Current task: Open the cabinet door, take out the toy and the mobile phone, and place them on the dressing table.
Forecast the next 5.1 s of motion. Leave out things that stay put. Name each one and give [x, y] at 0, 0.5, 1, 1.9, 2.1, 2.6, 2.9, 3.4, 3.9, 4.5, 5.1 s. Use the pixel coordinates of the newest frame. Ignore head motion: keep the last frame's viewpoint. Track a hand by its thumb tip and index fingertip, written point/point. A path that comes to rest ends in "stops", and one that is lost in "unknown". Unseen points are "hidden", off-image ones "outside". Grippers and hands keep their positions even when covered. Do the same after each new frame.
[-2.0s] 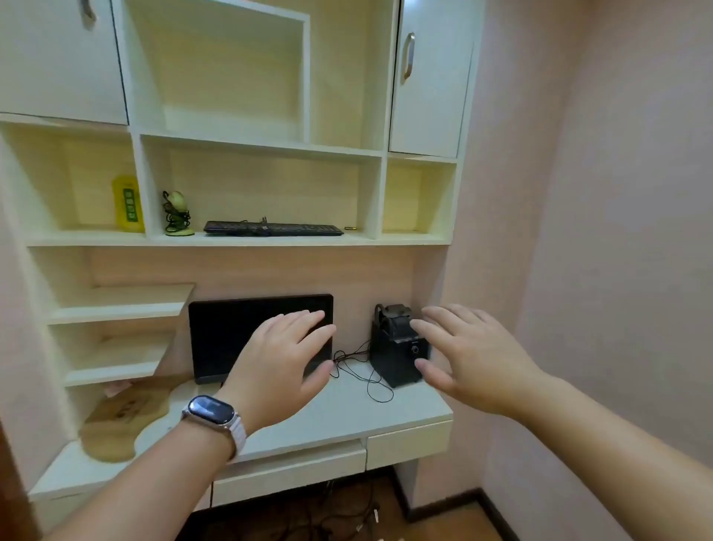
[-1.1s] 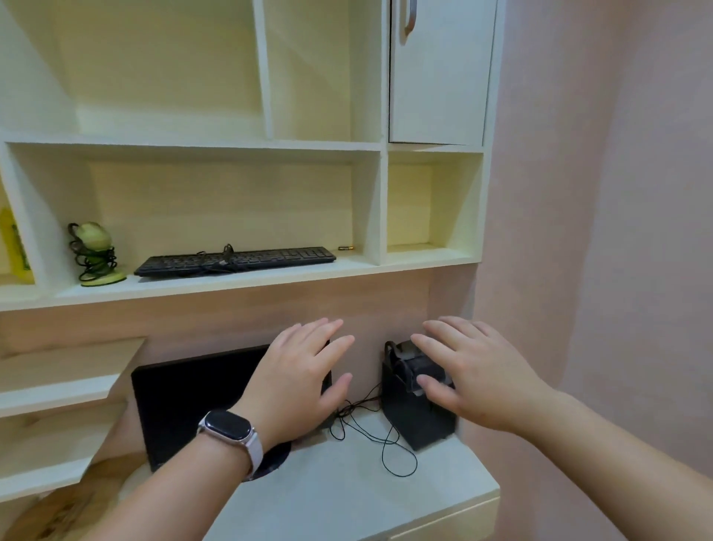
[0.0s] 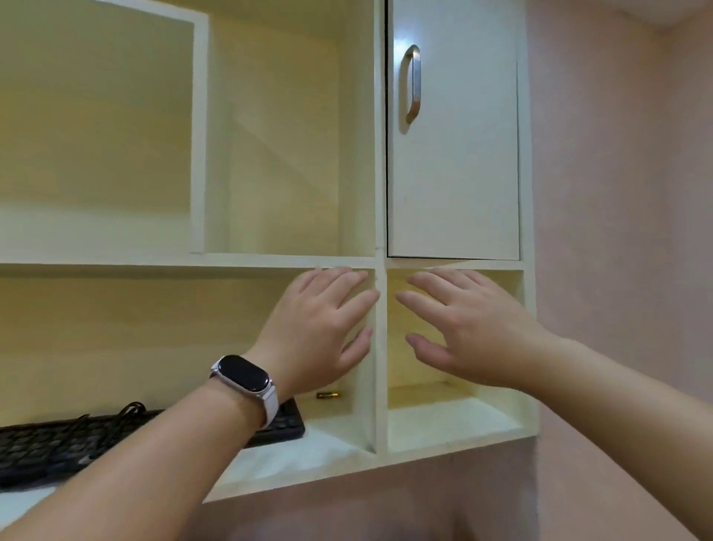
white cabinet door with metal handle: [455, 100] [443, 102] [450, 100] [583, 66] [599, 70] [617, 106] stops
white and purple toy bubble gun: hidden hidden hidden [434, 222] [434, 222] [434, 222] [434, 222] [437, 221] [442, 214] [468, 180] [474, 189]
black mobile phone: hidden hidden hidden [482, 249] [482, 249] [482, 249] [482, 249] hidden hidden [468, 238] [517, 243]
left hand: [364, 327]/[365, 297] [379, 303]/[375, 266] [380, 300]/[375, 265] [393, 296]/[391, 266] [394, 293]/[389, 264] [417, 284]/[414, 254] [459, 221]/[449, 192] [428, 251]/[423, 213] [434, 237]/[433, 207] [479, 208]/[460, 153] [469, 221]/[450, 155]
right hand: [411, 334]/[407, 296] [407, 272]/[390, 238] [397, 245]/[400, 234] [624, 226]/[640, 211] [667, 230]/[676, 211] [630, 253]/[637, 245] [523, 249]/[521, 242] [469, 243]/[474, 244] [468, 242]/[467, 241] [476, 239]/[483, 230] [527, 259]/[535, 254]

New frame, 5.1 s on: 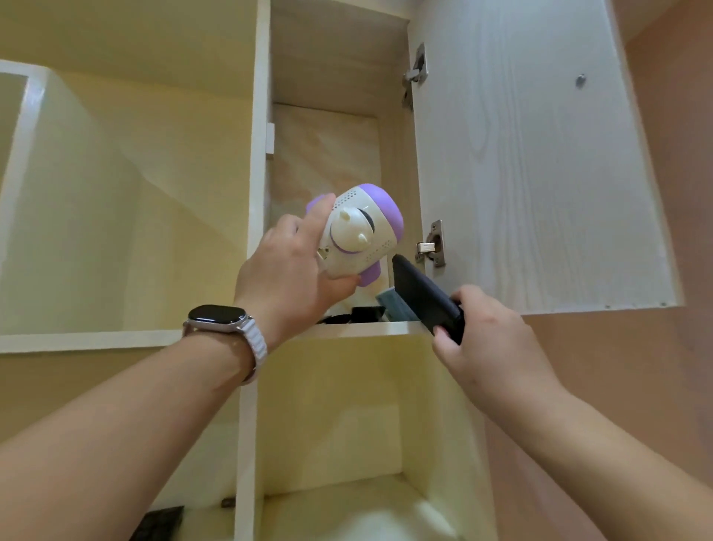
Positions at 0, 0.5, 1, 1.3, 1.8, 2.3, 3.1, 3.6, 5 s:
white and purple toy bubble gun: [354, 234] [365, 276] [337, 357] [316, 500] hidden hidden hidden hidden hidden
black mobile phone: [428, 298] [456, 345] [476, 454] outside hidden hidden hidden hidden hidden
left hand: [359, 273]/[328, 195] [367, 333]/[326, 220] [357, 430]/[307, 296] outside/[305, 409] unknown
right hand: [437, 319]/[448, 311] [450, 385]/[462, 363] [465, 515]/[471, 479] outside unknown

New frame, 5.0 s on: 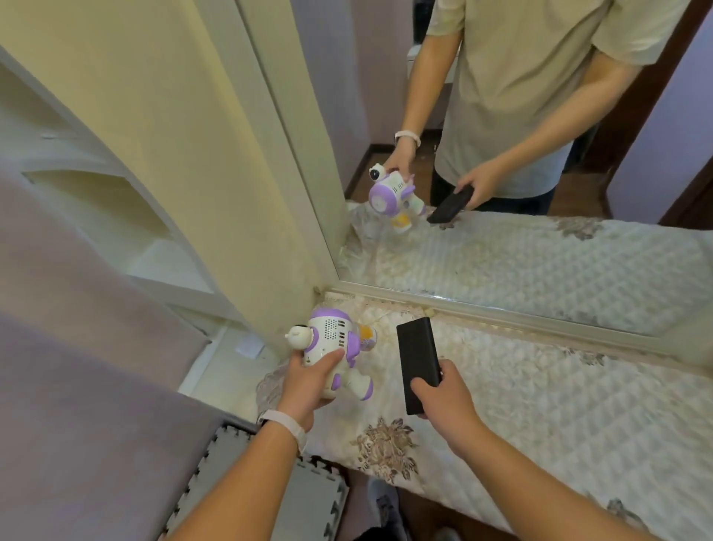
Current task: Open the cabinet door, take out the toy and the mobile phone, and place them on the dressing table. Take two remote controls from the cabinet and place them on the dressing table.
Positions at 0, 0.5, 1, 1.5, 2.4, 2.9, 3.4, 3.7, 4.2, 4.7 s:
white and purple toy bubble gun: [332, 347] [334, 320] [349, 317] [342, 310] [339, 319] [339, 319] hidden hidden hidden hidden
black mobile phone: [419, 365] [415, 348] [407, 340] [404, 338] [401, 333] [401, 333] hidden hidden hidden hidden
left hand: [341, 349]/[323, 341] [338, 321]/[332, 312] [348, 316]/[342, 310] [337, 327]/[334, 317] [306, 450]/[284, 424] outside unknown
right hand: [415, 380]/[422, 369] [405, 352]/[414, 345] [397, 342]/[405, 337] [408, 345]/[413, 340] [363, 414]/[355, 388] outside unknown

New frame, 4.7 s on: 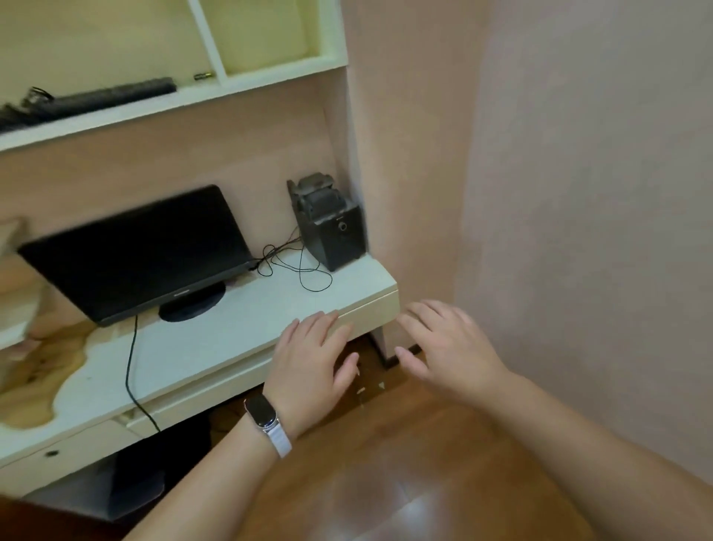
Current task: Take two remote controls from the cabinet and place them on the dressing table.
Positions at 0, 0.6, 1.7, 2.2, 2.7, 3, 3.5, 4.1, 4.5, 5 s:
left hand: [352, 355]/[345, 331] [257, 247]/[256, 231] outside outside outside outside outside outside outside outside
right hand: [401, 347]/[405, 325] [291, 238]/[300, 223] outside outside outside outside outside outside outside outside

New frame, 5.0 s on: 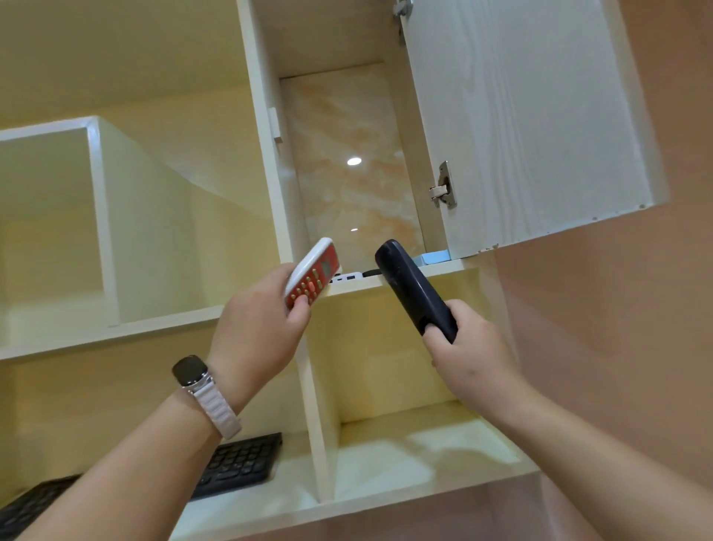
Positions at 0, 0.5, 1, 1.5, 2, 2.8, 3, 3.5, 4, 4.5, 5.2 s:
white remote control with red face: [310, 277] [338, 403] outside outside hidden hidden hidden hidden hidden hidden hidden
black remote control: [417, 291] [430, 394] outside outside hidden hidden hidden hidden hidden hidden hidden
left hand: [303, 292]/[306, 266] [337, 415]/[331, 392] outside outside unknown
right hand: [432, 324]/[429, 329] [438, 425]/[431, 420] outside outside unknown

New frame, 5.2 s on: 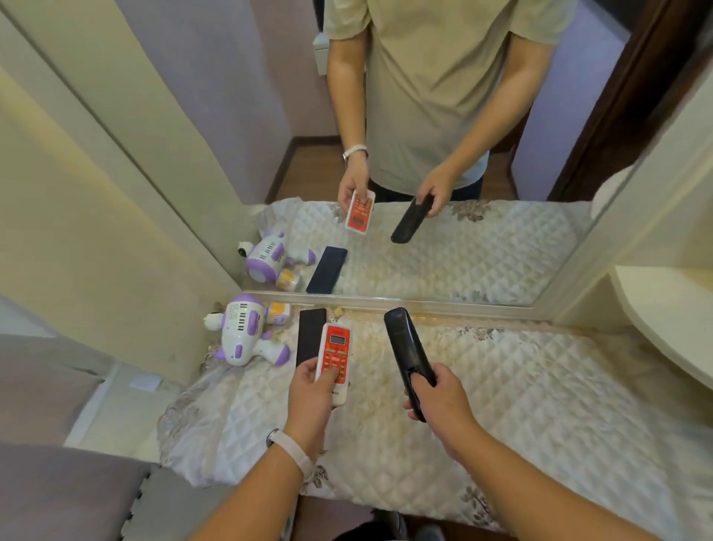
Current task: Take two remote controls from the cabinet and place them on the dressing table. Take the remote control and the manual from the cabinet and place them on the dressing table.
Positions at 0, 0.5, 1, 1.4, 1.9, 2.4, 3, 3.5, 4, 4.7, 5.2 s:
white remote control with red face: [333, 363] [348, 342] [351, 341] [347, 344] [347, 344] [347, 344] hidden hidden hidden hidden hidden
black remote control: [410, 364] [384, 343] [382, 347] [380, 345] [380, 345] [380, 345] hidden hidden hidden hidden hidden
left hand: [335, 364]/[332, 359] [346, 337]/[343, 334] [353, 347]/[352, 337] [343, 375]/[335, 354] [292, 461]/[276, 439] outside unknown
right hand: [416, 379]/[410, 374] [388, 353]/[386, 355] [388, 358]/[393, 355] [393, 359]/[398, 351] [336, 429]/[335, 404] outside unknown

